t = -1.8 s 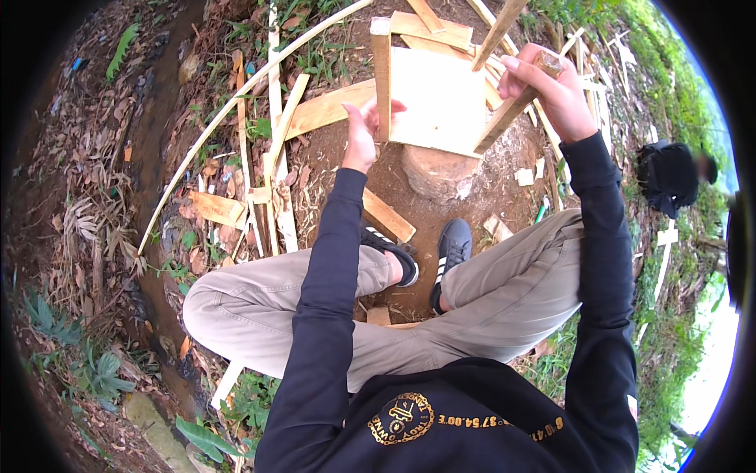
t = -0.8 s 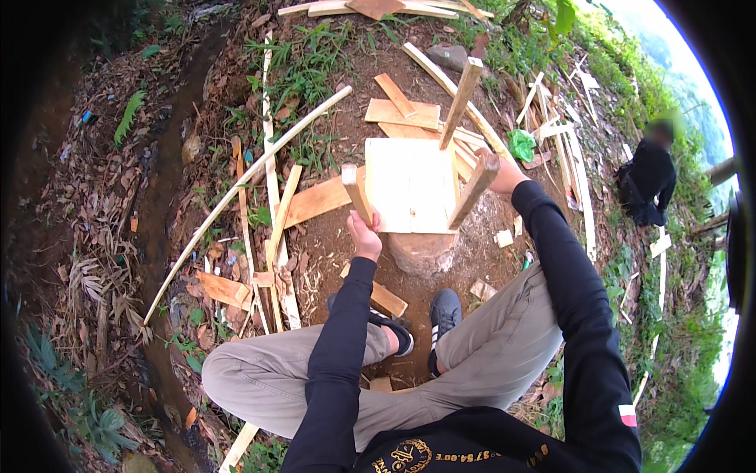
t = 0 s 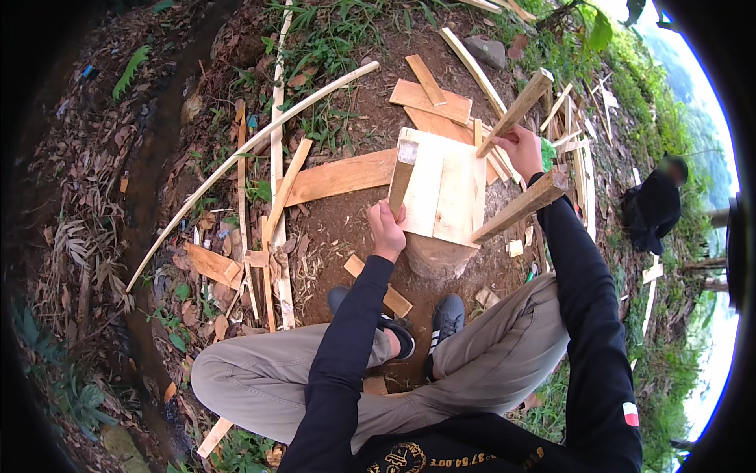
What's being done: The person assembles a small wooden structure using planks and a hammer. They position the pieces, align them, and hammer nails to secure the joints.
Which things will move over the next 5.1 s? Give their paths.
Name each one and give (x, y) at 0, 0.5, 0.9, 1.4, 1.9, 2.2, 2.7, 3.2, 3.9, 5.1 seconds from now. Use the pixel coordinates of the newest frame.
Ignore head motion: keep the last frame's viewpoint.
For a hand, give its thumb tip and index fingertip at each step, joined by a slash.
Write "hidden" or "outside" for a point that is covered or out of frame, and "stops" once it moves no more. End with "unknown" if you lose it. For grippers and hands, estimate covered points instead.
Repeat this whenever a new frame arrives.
three-legged wooden stool: (439, 189) (440, 185) (462, 212) (479, 210) (490, 166) (478, 164) (441, 189) (430, 201) stops
left hand: (380, 199)/(397, 216) (383, 205)/(397, 215) (375, 121)/(357, 156) (349, 78)/(354, 137) (290, 106)/(329, 112) (420, 182)/(431, 175) (411, 191)/(410, 181) (404, 202)/(397, 188) (294, 223)/(275, 222) (312, 250)/(304, 246)
right hand: (495, 139)/(502, 132) (489, 142)/(491, 139) (572, 200)/(538, 158) (536, 145)/(516, 138) (555, 165)/(551, 150) (535, 179)/(537, 159) (478, 201)/(474, 210) (468, 224)/(479, 234) (462, 225)/(476, 204) (467, 224)/(483, 233)

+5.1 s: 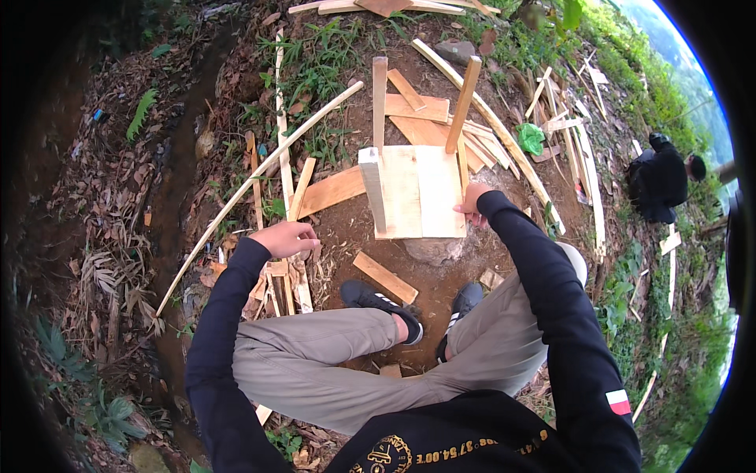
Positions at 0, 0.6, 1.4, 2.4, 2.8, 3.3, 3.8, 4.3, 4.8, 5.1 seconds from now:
three-legged wooden stool: (419, 193) (421, 196) (421, 200) (421, 203) (422, 210) (417, 209) (422, 208) (431, 207) stops
short flat wooden plank: (385, 277) (391, 276) (414, 283) stops
left hand: (316, 243)/(310, 242) (371, 265)/(369, 250) (362, 201)/(372, 206) (386, 204)/(382, 205) (386, 207)/(381, 207) (378, 205)/(370, 204) (384, 194)/(366, 192) (393, 259)/(409, 253) (453, 261)/(459, 252) (449, 261)/(453, 251)
right hand: (454, 209)/(471, 215) (460, 215)/(474, 196) (459, 220)/(480, 220) (455, 234)/(465, 239) (453, 247)/(456, 261) (442, 249)/(448, 262) (450, 244)/(459, 252) (466, 238)/(477, 244) (564, 312)/(564, 317) (532, 300)/(535, 303)

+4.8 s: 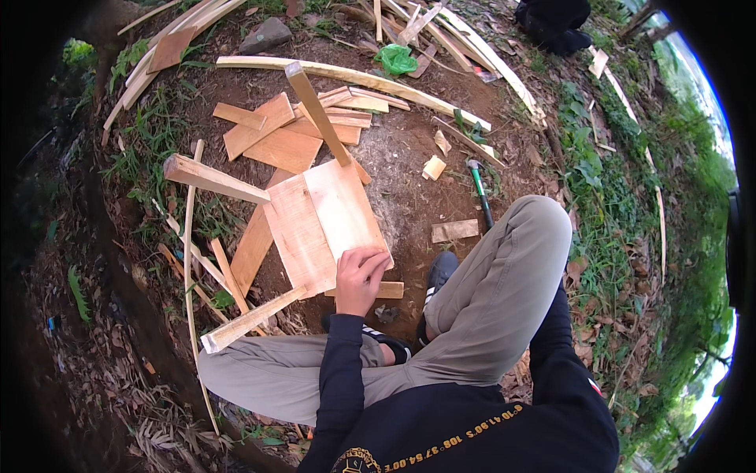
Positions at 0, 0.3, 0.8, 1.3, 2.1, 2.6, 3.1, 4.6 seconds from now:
loose square wooden leg: (360, 171) (360, 171) (360, 171) (360, 171) (399, 146) (434, 124) (365, 166) (357, 157)
left hand: (385, 263)/(385, 253) (381, 266)/(378, 255) (388, 272)/(381, 258) (390, 272)/(378, 250) (377, 268)/(368, 248) (376, 265)/(376, 251) (390, 264)/(362, 235) (360, 226)/(355, 217)
right hand: (537, 208)/(539, 212) (497, 215)/(502, 215) (474, 173)/(475, 166) (456, 135)/(457, 128) (355, 166)/(359, 156) (434, 154)/(443, 158) (368, 207)/(378, 193) (362, 210)/(368, 197)

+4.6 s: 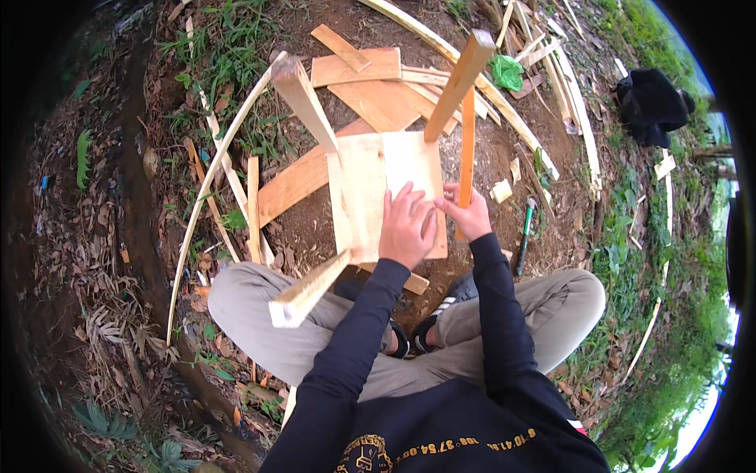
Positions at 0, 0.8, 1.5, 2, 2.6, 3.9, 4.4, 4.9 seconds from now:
three-legged wooden stool: (385, 195) (387, 180) (373, 187) (388, 168) (378, 172) (378, 169) (377, 168) (374, 164)
loose square wooden leg: (467, 154) (451, 143) (448, 119) (459, 112) (454, 113) (465, 219) (451, 194) (436, 225)
left hand: (433, 216)/(433, 206) (367, 259)/(361, 271) (290, 191)/(296, 199) (328, 158)/(327, 163) (414, 214)/(419, 190) stops
right hand: (438, 201)/(447, 191) (427, 164)/(445, 158) (417, 154)/(432, 144) (433, 148)/(449, 144) (427, 151)/(444, 144) (424, 211)/(435, 197) (427, 221)/(433, 197) (430, 227)/(428, 209)

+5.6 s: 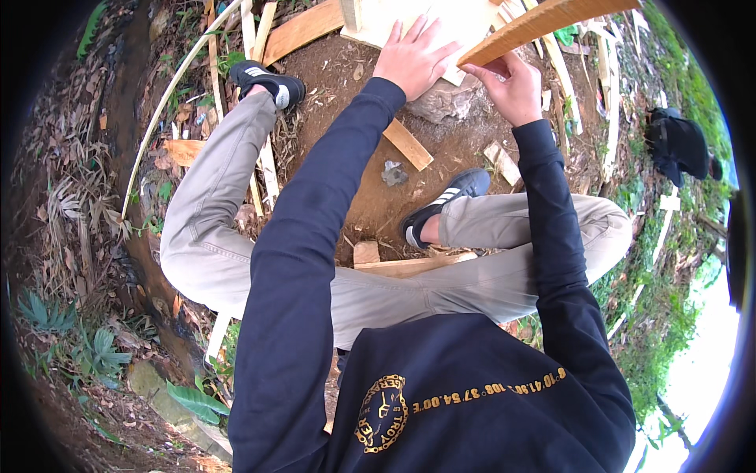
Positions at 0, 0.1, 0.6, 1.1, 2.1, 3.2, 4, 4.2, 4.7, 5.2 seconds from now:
three-legged wooden stool: (419, 26) (418, 26) (418, 22) (423, 15) (421, 19) (438, 15) (437, 15) (438, 16) (438, 14) (425, 11)
loose square wooden leg: (537, 26) (517, 27) (564, 51) (580, 112) (571, 100) (553, 41) (551, 37) (549, 42) (546, 31) (523, 23)
left hand: (444, 60)/(460, 42) (442, 60)/(458, 42) (439, 62)/(457, 42) (442, 61)/(459, 42) (446, 61)/(460, 41) (458, 60)/(466, 40) (458, 61)/(463, 41) (458, 62)/(463, 42) (459, 59)/(466, 40) (452, 66)/(458, 44)
right hand: (470, 67)/(480, 50) (469, 65)/(480, 48) (566, 68)/(549, 48) (586, 82)/(579, 103) (605, 80)/(597, 81) (525, 27)/(523, 42) (502, 26)/(514, 47) (505, 28)/(519, 48) (495, 25)/(507, 46) (453, 45)/(457, 64)

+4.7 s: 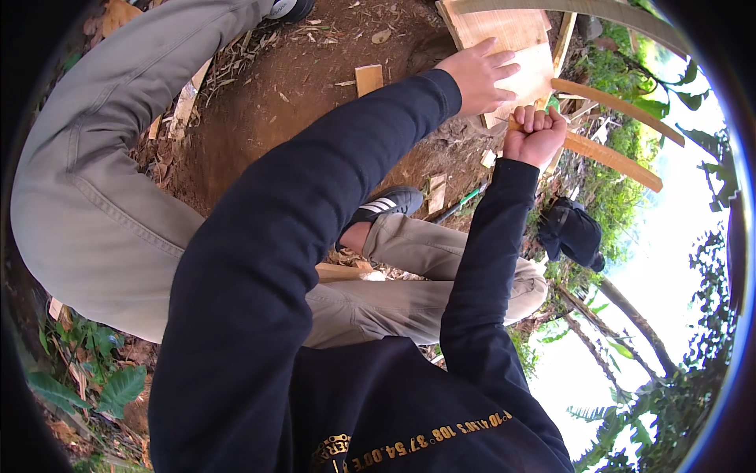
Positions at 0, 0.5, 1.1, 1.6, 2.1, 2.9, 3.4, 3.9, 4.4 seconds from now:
three-legged wooden stool: (502, 53) (499, 44) (528, 60) stops
loose square wooden leg: (587, 149) (573, 126) (543, 86) (560, 93) (564, 84) (571, 74) (562, 73) (538, 63) (573, 79)
left hand: (496, 104)/(514, 95) (487, 105)/(506, 93) (591, 135)/(585, 105) (586, 148)/(575, 152) (594, 148)/(584, 151) (594, 137)/(585, 133) (573, 127)/(560, 131) (559, 121)/(549, 122) (556, 117)/(547, 117)
right hand: (552, 109)/(547, 130) (509, 94)/(500, 111) (502, 87)/(494, 98) (496, 111)/(510, 102) (483, 120)/(495, 111) (488, 115)/(499, 113) (488, 114)/(500, 114) (482, 114)/(497, 106) (591, 277)/(593, 268)

